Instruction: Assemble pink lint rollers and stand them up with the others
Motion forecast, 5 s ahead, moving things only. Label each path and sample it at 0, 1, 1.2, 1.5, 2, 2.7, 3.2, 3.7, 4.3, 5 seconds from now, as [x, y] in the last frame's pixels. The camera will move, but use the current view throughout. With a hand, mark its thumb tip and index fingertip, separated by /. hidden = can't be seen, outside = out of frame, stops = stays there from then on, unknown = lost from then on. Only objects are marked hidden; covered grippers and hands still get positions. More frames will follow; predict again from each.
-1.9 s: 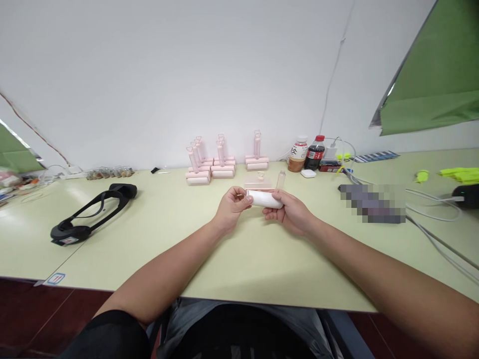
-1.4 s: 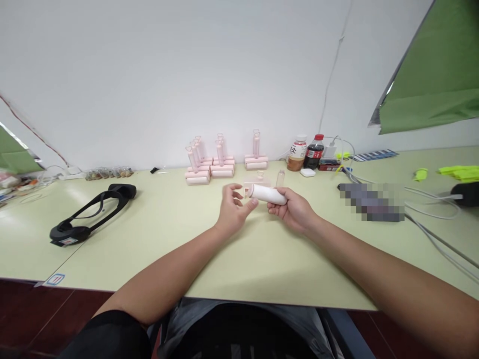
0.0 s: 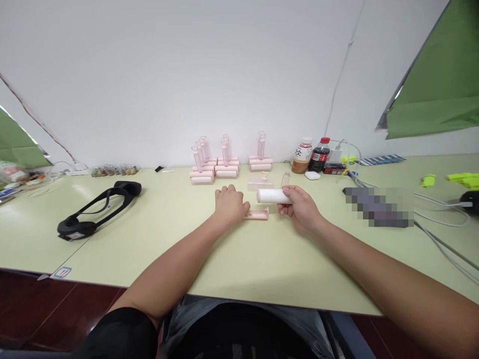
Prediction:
white lint roll: [273, 196] [275, 200] [265, 213] [262, 220] [266, 219] [268, 218] [268, 214] [272, 211] [274, 210] [272, 206]
pink roller frame: [256, 213] [240, 216] [243, 210] [250, 217] [255, 213] [257, 204] [256, 200] [256, 208] stops
left hand: [246, 204]/[241, 206] [255, 205]/[254, 204] [252, 191]/[257, 192] [260, 196]/[262, 200] [260, 195]/[258, 200] [274, 208]/[260, 199] [266, 206]/[259, 204] [267, 217]/[258, 210] [269, 215]/[260, 213] [268, 211]/[260, 213]
right hand: [281, 190]/[284, 190] [281, 190]/[281, 190] [271, 200]/[271, 199] [265, 205]/[268, 205] [272, 199]/[264, 204] [269, 197]/[254, 207] [265, 203]/[259, 211] [261, 211]/[268, 213] [264, 208]/[272, 214] [263, 208]/[268, 207]

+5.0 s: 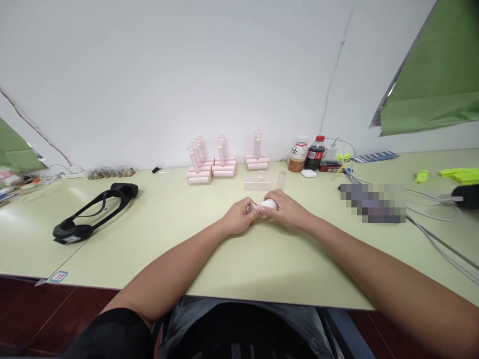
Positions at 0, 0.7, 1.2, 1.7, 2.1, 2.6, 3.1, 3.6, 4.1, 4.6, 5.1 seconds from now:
white lint roll: [269, 205] [268, 205] [267, 204] [268, 204] [267, 203] [265, 201] [263, 201] [263, 202] [253, 200] [233, 184] [234, 182]
pink roller frame: [255, 208] [255, 207] [256, 207] [256, 207] [257, 207] [258, 208] [261, 210] [261, 212] [260, 206] [238, 188] [240, 189]
clear roller handle: [281, 182] [281, 182] [281, 182] [281, 182] [281, 182] [281, 182] [281, 182] [281, 182] [281, 182] [266, 183] [255, 197]
left hand: [264, 211]/[257, 212] [262, 207]/[256, 206] [259, 207]/[256, 204] [259, 207]/[255, 207] [257, 204]/[255, 205] [258, 205]/[255, 200] [258, 205]/[247, 193] [256, 207]/[249, 195] [258, 205]/[251, 203] [233, 181]/[237, 189] [235, 183]/[237, 191]
right hand: [259, 208]/[264, 206] [258, 209]/[264, 203] [258, 208]/[265, 204] [258, 206]/[266, 205] [258, 204]/[266, 205] [260, 203]/[267, 202] [264, 202]/[266, 202] [263, 205]/[266, 203] [274, 190]/[273, 184] [269, 197]/[264, 198] [265, 208]/[257, 213]

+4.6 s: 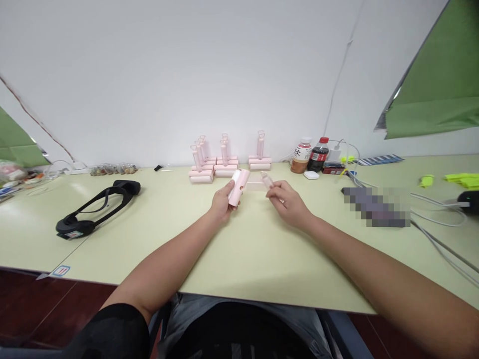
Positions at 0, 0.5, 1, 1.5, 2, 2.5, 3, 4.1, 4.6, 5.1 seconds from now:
white lint roll: [234, 183] [236, 182] [236, 182] [240, 187] [245, 190] [237, 191] [226, 183] [235, 187] [239, 188] [234, 183]
pink roller frame: [239, 187] [242, 189] [241, 189] [248, 193] [252, 196] [246, 196] [235, 187] [245, 192] [249, 190] [244, 185]
clear roller handle: [268, 183] [257, 197] [256, 201] [261, 201] [263, 203] [259, 199] [250, 185] [263, 196] stops
small pink handle cap: [263, 178] [263, 178] [263, 178] [263, 178] [263, 178] [263, 178] [263, 176] [281, 198] stops
left hand: [235, 180]/[239, 188] [237, 182]/[238, 190] [238, 183]/[238, 190] [247, 188]/[243, 189] [253, 193]/[248, 195] [249, 194]/[243, 195] [236, 184]/[231, 186] [248, 190]/[238, 190] [251, 193]/[240, 190] [247, 189]/[238, 181]
right hand: [271, 198]/[265, 198] [266, 208]/[258, 213] [264, 208]/[253, 198] [265, 206]/[255, 199] [265, 208]/[256, 199] [265, 193]/[262, 190] [262, 175]/[266, 179] [275, 186]/[269, 191] [277, 186]/[270, 193] [277, 185]/[262, 198]

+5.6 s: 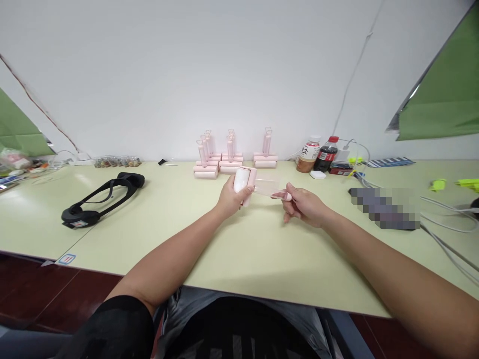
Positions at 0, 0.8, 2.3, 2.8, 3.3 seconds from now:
white lint roll: [240, 181] [298, 166] [243, 183] [240, 181] [249, 198]
pink roller frame: [251, 184] [298, 171] [254, 185] [249, 183] [251, 193]
clear roller handle: [271, 191] [301, 184] [271, 191] [263, 195] [243, 178]
small pink handle cap: [288, 196] hidden [285, 195] [276, 200] [242, 171]
clear roller cover: [266, 184] [266, 184] [238, 182] [238, 179] [250, 198]
left hand: [254, 187]/[244, 182] [237, 182]/[231, 181] [240, 187]/[240, 175] [246, 186]/[243, 172] [245, 183]/[243, 182]
right hand: [283, 183]/[279, 203] [293, 179]/[297, 183] [283, 196]/[274, 190] [274, 193]/[266, 189] [268, 202]/[257, 189]

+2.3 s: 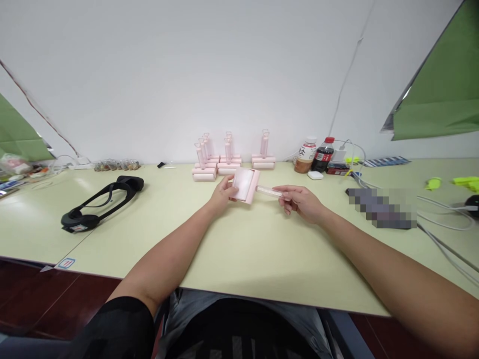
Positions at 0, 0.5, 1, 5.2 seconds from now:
white lint roll: [242, 184] [239, 183] [247, 200] [233, 187]
pink roller frame: [252, 186] [248, 185] [249, 195] [233, 181]
clear roller handle: [269, 192] [261, 196] [241, 181] [233, 168]
small pink handle cap: [283, 196] [274, 201] [239, 174] [232, 154]
clear roller cover: [236, 183] [236, 181] [247, 201] [233, 190]
left hand: [238, 189]/[239, 177] [245, 188]/[241, 174] [244, 185]/[242, 184] [197, 149]/[201, 156]
right hand: [281, 197]/[272, 192] [272, 195]/[264, 190] [266, 203]/[255, 191] [239, 150]/[242, 151]

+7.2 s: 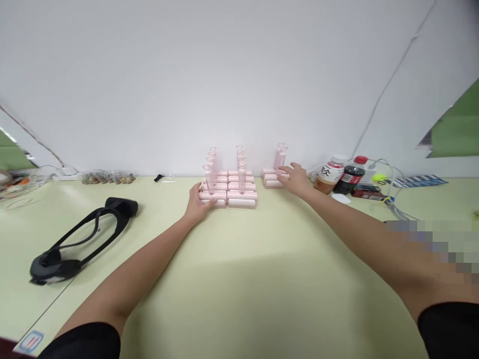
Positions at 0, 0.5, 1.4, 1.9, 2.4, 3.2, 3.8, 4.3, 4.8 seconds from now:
pink roller frame with handle: [278, 174] [290, 182] [333, 216] [276, 240] [286, 259] [280, 265] [282, 262] [274, 248] [281, 257]
white lint roll: [275, 182] [277, 189] [312, 221] [260, 236] [270, 258] [265, 261] [266, 260] [257, 242] [244, 233]
clear roller cover: [275, 185] [276, 195] [288, 208] [293, 215] stops
left hand: [216, 200]/[201, 183] [210, 204]/[204, 194] [292, 217]/[290, 204] [277, 250]/[267, 228] [286, 276]/[280, 252] [283, 274]/[276, 253] [284, 273]/[282, 252] [272, 248]/[262, 234] [248, 221]/[236, 212]
right hand: [279, 178]/[279, 170] [282, 186]/[281, 175] [321, 230]/[329, 206] [281, 262]/[274, 233] [287, 273]/[282, 261] [277, 279]/[274, 270] [281, 276]/[279, 267] [273, 243]/[270, 236] [275, 232]/[278, 237]

